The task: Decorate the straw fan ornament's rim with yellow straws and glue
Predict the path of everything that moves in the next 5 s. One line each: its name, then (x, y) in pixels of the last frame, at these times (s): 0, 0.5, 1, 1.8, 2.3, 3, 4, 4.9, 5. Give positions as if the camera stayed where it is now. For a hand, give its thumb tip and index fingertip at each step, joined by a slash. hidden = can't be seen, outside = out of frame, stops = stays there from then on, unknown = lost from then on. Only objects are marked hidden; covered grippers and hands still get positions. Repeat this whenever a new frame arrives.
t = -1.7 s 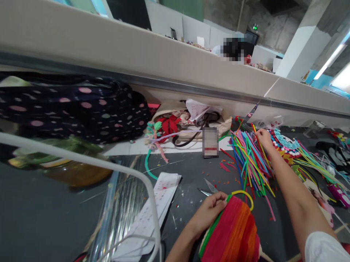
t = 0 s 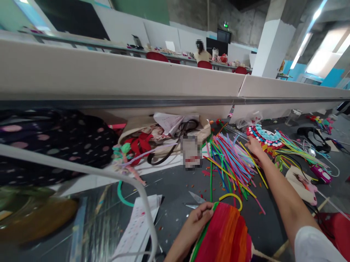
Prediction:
striped straw fan ornament: (223, 237) (224, 244) (224, 249) (223, 248) (224, 247) (223, 250) stops
yellow pipe-cleaner straw: (258, 171) (251, 163) (233, 154) (241, 149) (248, 156) (270, 154) (247, 173) (239, 200) (240, 204)
left hand: (216, 210)/(219, 211) (217, 210)/(220, 211) (217, 211)/(220, 210) (218, 211)/(220, 209) (218, 211)/(220, 210) (218, 211)/(219, 212) (220, 211)/(224, 205) (218, 206)/(221, 207) (218, 206)/(221, 207)
right hand: (246, 144)/(246, 139) (246, 152)/(244, 151) (241, 159)/(240, 161) (246, 154)/(248, 151) (249, 162)/(252, 164) (266, 157)/(269, 162) (258, 186)/(255, 189) (247, 200)/(249, 209) (250, 188)/(248, 193)

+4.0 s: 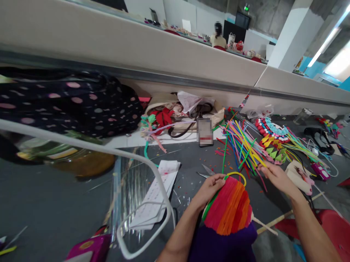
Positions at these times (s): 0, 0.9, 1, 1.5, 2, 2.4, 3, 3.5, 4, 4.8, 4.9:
yellow pipe-cleaner straw: (254, 155) (244, 176) (245, 179) (252, 187) (251, 166) (253, 163) (254, 165) (235, 176) (233, 177) (246, 186) (246, 186)
left hand: (227, 181)/(230, 179) (226, 178)/(227, 180) (226, 178)/(227, 180) (227, 178)/(227, 181) (224, 176)/(226, 184) (225, 178)/(225, 184) (226, 181)/(225, 184) (226, 181)/(226, 184) (226, 181)/(225, 183) (224, 179)/(223, 181) (224, 179)/(223, 180)
right hand: (262, 168)/(259, 171) (250, 178)/(251, 186) (254, 169)/(251, 174) (232, 184)/(231, 183) (234, 174)/(228, 178) (231, 173)/(226, 177) (231, 173)/(225, 177) (234, 174)/(233, 178) (235, 177)/(231, 178) (245, 184)/(241, 183) (245, 184)/(242, 183)

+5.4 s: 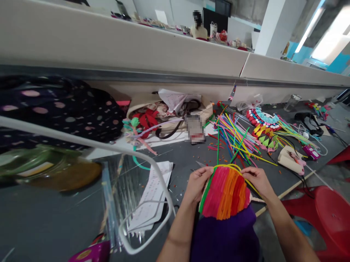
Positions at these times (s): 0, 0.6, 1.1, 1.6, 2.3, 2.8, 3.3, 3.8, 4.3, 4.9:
right hand: (243, 175)/(240, 174) (246, 180)/(244, 178) (247, 178)/(246, 178) (246, 181)/(243, 180) (249, 186)/(244, 181) (251, 189)/(244, 180) (253, 192)/(244, 182) (252, 193)/(244, 182) (250, 192)/(245, 183) (250, 187)/(246, 183)

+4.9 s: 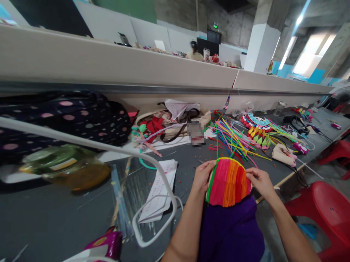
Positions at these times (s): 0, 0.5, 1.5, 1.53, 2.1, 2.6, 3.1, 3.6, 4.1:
yellow pipe-cleaner straw: (240, 164) (239, 163) (239, 164) (239, 164) (239, 164) (240, 164) (239, 159) (222, 161) (221, 161)
right hand: (248, 175)/(244, 173) (246, 173)/(241, 168) (248, 172)/(241, 167) (249, 173)/(241, 167) (248, 174)/(240, 168) (249, 173)/(242, 168) (247, 165)/(243, 159) (225, 158)/(222, 162) (227, 159)/(223, 162)

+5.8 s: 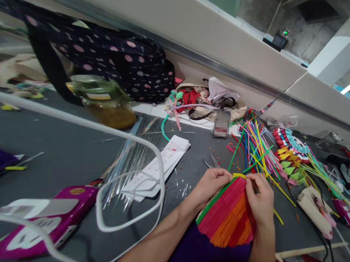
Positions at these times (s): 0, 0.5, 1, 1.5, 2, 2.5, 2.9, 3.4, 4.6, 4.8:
left hand: (234, 180)/(232, 182) (235, 178)/(231, 182) (234, 178)/(232, 181) (234, 177)/(232, 179) (235, 176)/(232, 178) (234, 175)/(231, 178) (234, 175)/(232, 177) (234, 176)/(231, 179) (230, 168)/(230, 176) (234, 172)/(231, 175)
right hand: (249, 181)/(246, 180) (248, 182)/(243, 179) (250, 180)/(245, 179) (247, 179)/(245, 178) (247, 179)/(245, 179) (247, 179)/(245, 178) (249, 178)/(241, 172) (247, 180)/(239, 172) (247, 180)/(239, 175) (247, 180)/(238, 176)

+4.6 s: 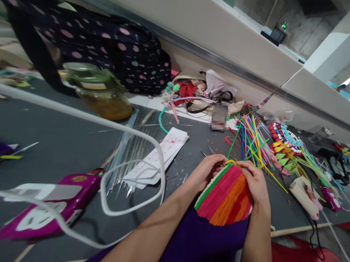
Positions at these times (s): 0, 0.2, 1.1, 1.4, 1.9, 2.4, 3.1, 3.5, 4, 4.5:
striped straw fan ornament: (226, 198) (226, 198) (227, 199) (227, 199) (227, 201) (228, 202) stops
yellow pipe-cleaner straw: (234, 162) (233, 163) (233, 165) (242, 170) (251, 182) (250, 180) (251, 172) (246, 165) (242, 162) (244, 160)
left hand: (227, 158)/(227, 165) (231, 161)/(228, 165) (231, 165)/(229, 167) (231, 166)/(228, 166) (232, 167)/(229, 166) (230, 167)/(228, 166) (230, 163)/(228, 165) (221, 156)/(228, 164) (227, 167)/(230, 170) (229, 173)/(232, 170)
right hand: (243, 170)/(236, 165) (242, 170)/(235, 166) (242, 169)/(235, 166) (246, 166)/(239, 164) (249, 177)/(248, 178) (251, 184)/(250, 183) (261, 184)/(258, 184) (260, 166)/(257, 168) (255, 158)/(250, 162) (255, 155)/(250, 160)

